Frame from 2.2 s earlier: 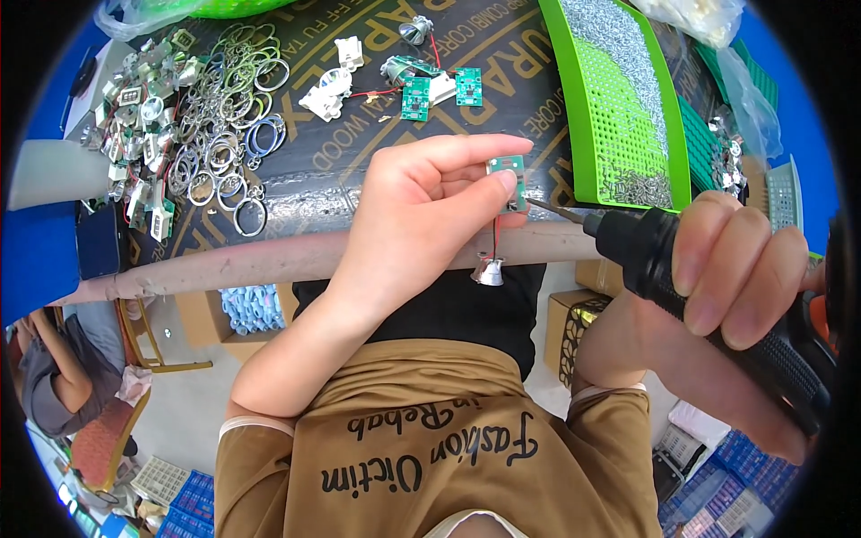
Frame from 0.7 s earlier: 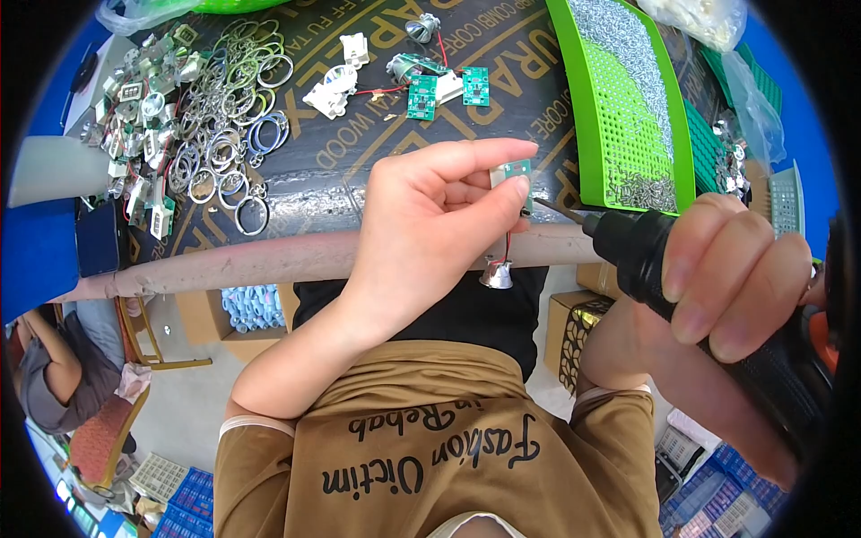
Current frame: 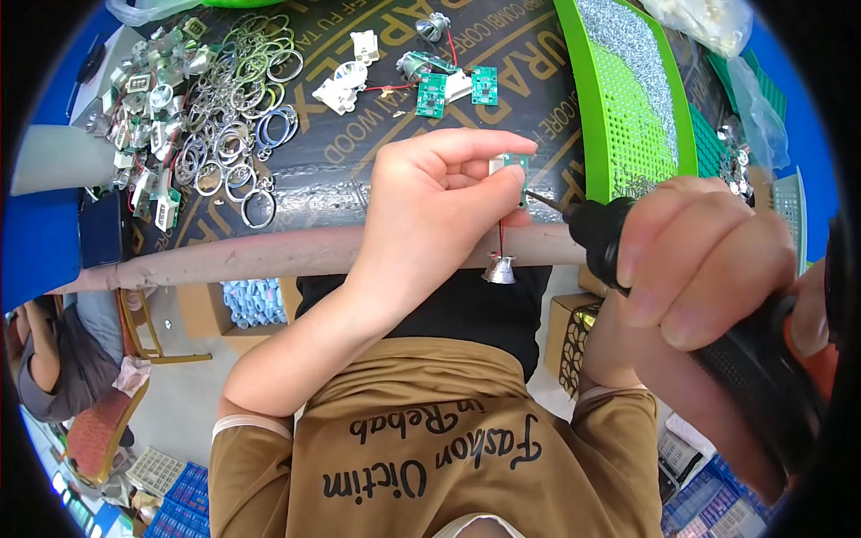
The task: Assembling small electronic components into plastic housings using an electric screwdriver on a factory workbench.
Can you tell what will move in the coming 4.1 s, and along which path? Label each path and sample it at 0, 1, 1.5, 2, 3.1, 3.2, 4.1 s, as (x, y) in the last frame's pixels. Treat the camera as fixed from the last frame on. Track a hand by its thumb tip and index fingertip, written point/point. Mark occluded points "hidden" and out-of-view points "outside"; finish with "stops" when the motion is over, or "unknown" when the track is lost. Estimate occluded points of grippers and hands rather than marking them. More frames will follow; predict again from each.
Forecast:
black and orange electric screwdriver: (706, 296) (811, 275) (802, 259) (776, 155) stops
green circuit board assembly with housing and reflector: (511, 178) (95, 99) hidden hidden hidden hidden hidden
white plastic housing: (334, 95) (334, 95) (334, 95) (332, 107) (358, 156) (356, 161) (386, 186)
green circuit board with wired reflector: (484, 85) (484, 85) (484, 85) (484, 85) (528, 104) (513, 128) (493, 195)
left hand: (518, 179)/(531, 152) (102, 95)/(102, 67) (164, 65)/(157, 49) (319, 127)/(331, 58) (362, 171)/(370, 112) (363, 176)/(366, 112) (374, 190)/(395, 145)
right hand: (718, 506)/(813, 322) (776, 282)/(786, 203) (729, 240)/(774, 217) (633, 264)/(656, 288) (550, 99)/(528, 91) (536, 128)/(508, 120) (506, 219)/(510, 178)

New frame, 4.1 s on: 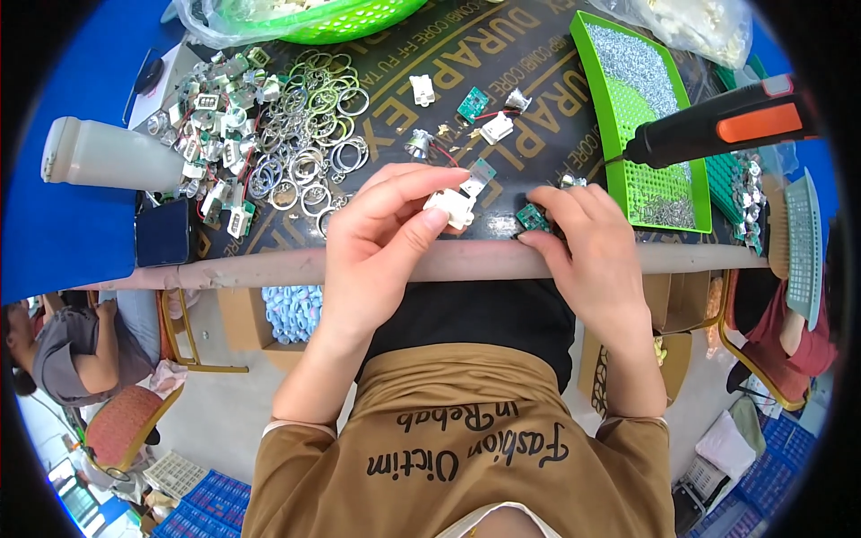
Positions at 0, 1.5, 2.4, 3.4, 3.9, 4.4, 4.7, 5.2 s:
white plastic housing: (451, 208) (492, 244) (489, 240) (491, 245) (489, 242) stops
green circuit board with wired reflector: (533, 218) (514, 255) (499, 249) (498, 260) (498, 257) stops
left hand: (441, 212)/(458, 176) (491, 273)/(460, 176) (502, 293)/(458, 169) (485, 271)/(424, 191) (483, 269)/(420, 188) (483, 269)/(424, 186) (483, 266)/(423, 188) (506, 262)/(466, 126)
right hand: (544, 238)/(546, 203) (518, 259)/(523, 212) (514, 251)/(531, 232) (516, 275)/(513, 229) (513, 274)/(515, 223) (514, 275)/(517, 221) (511, 274)/(515, 221) (520, 263)/(514, 225)

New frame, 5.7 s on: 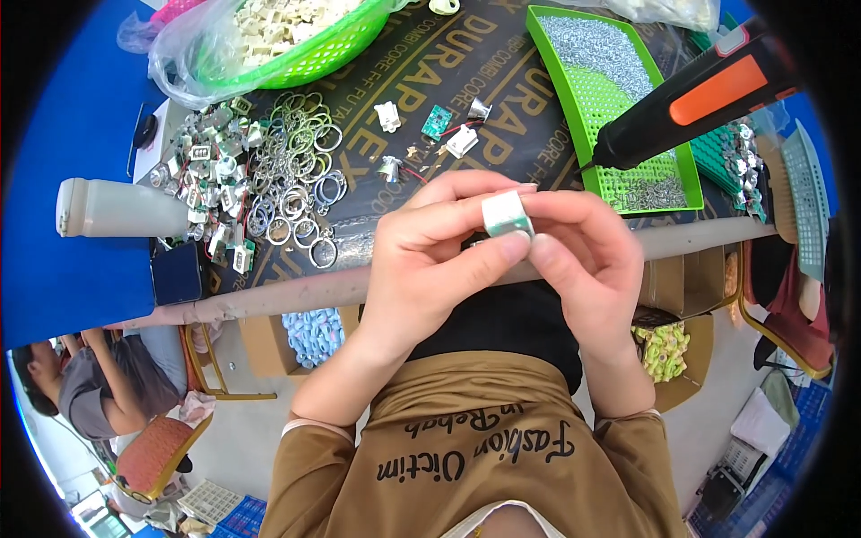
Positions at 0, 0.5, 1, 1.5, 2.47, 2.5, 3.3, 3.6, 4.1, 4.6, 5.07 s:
black and orange electric screwdriver: (693, 97) (700, 103) (739, 95) (698, 60) (682, 49) (680, 49) (757, 291) (730, 319) (725, 312) (720, 306) (708, 296)
white plastic housing: (503, 210) (534, 208) (536, 219) (531, 213) (534, 207) (533, 206) (543, 223) (548, 228) stops
green circuit board with wired reflector: (513, 229) (538, 230) (539, 242) (534, 234) (538, 227) (537, 227) (556, 228) (563, 231) stops
left hand: (517, 247)/(527, 198) (542, 232)/(553, 226) (541, 244)/(547, 243) (541, 233)/(543, 242) (540, 230)/(552, 224) (540, 229)/(553, 223) (555, 245)/(566, 226) (558, 249)/(569, 230) (561, 251)/(569, 245) (558, 250)/(563, 255) (562, 245)/(565, 247)
right hand: (537, 246)/(530, 203) (689, 148)/(667, 69) (755, 86)/(717, 38) (731, 27)/(673, 11) (659, 19)/(645, 1) (661, 22)/(646, 2) unknown

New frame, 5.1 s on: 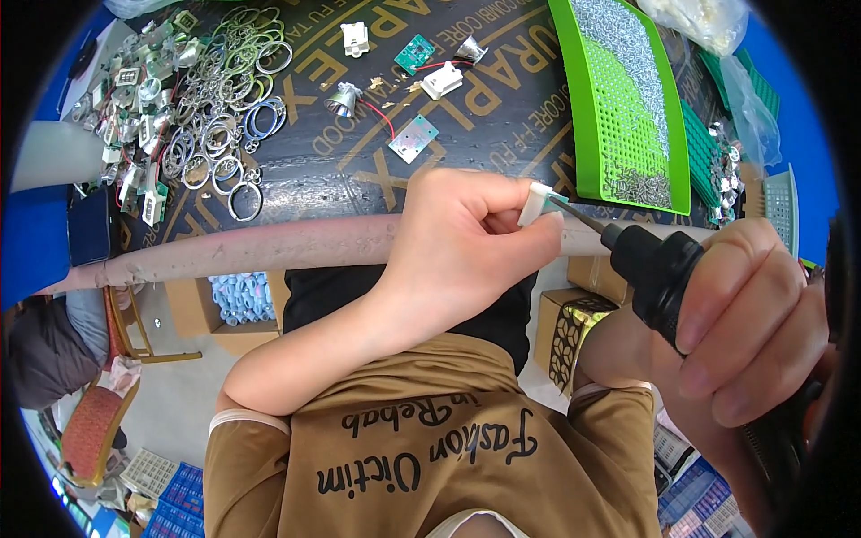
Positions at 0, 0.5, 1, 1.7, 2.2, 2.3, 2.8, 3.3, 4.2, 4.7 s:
black and orange electric screwdriver: (720, 323) (791, 214) (748, 80) (753, 81) (759, 261) (747, 249) (737, 246) (721, 238) (730, 218) (770, 253)
white plastic housing: (534, 200) (538, 194) (492, 129) (494, 140) (502, 152) (501, 152) (507, 157) (505, 157) (503, 151) (297, 100)
green circuit board with wired reflector: (553, 203) (555, 203) (507, 148) (507, 163) (518, 171) (517, 172) (522, 175) (521, 175) (516, 173) (289, 111)
left hand: (545, 225)/(547, 227) (550, 221)/(560, 198) (527, 149)/(534, 125) (506, 137)/(528, 132) (523, 154)/(543, 146) (523, 158)/(541, 147) (529, 162)/(547, 149) (526, 160)/(547, 152) (521, 148)/(541, 152) (336, 109)/(337, 67)

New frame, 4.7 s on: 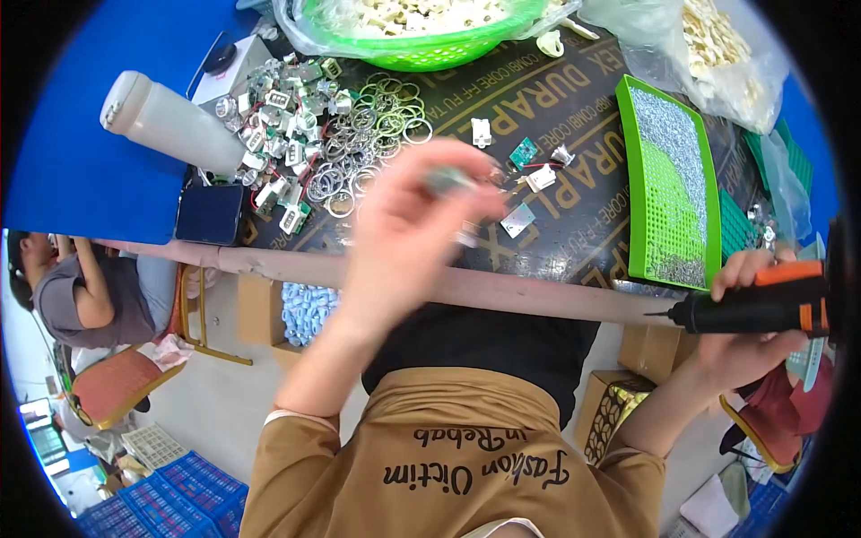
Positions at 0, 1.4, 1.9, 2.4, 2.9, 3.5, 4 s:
black and orange electric screwdriver: (760, 303) (745, 253) stops
white plastic housing: (541, 178) (540, 207) (576, 222) stops
green circuit board with wired reflector: (523, 153) (523, 153) (554, 127) (559, 218) (613, 293) (592, 322) (596, 305)
left hand: (476, 190)/(480, 161) (497, 124)/(522, 116) (548, 124)/(582, 112) (536, 211)/(546, 157) (572, 358)/(568, 319) (589, 319)/(576, 317) (553, 272)/(562, 244)
right hand: (802, 361)/(780, 244) (560, 218)/(546, 193) (588, 215)/(576, 201) (553, 258)/(532, 225) (611, 309)/(611, 286) (591, 345)/(610, 308) (597, 319)/(610, 290)

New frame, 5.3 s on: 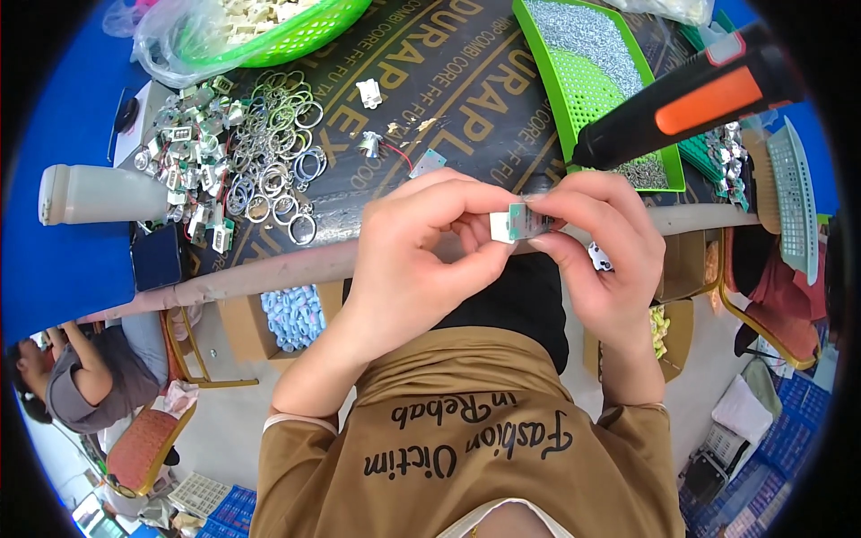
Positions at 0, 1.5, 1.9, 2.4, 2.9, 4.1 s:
white plastic housing: (500, 226) (481, 231) (471, 220) (489, 201) (476, 185) (481, 181)
green circuit board with wired reflector: (527, 222) (506, 227) (488, 218) (500, 212) (488, 195) (500, 201)
left hand: (498, 237)/(513, 202) (472, 245)/(488, 202) (494, 243)/(483, 198) (503, 229)/(515, 188) (500, 200)/(500, 160) (491, 196)/(509, 189)
right hand: (544, 234)/(540, 206) (529, 231)/(517, 208) (519, 226)/(512, 203) (522, 227)/(522, 205) (514, 213)/(520, 186) (501, 225)/(503, 179)

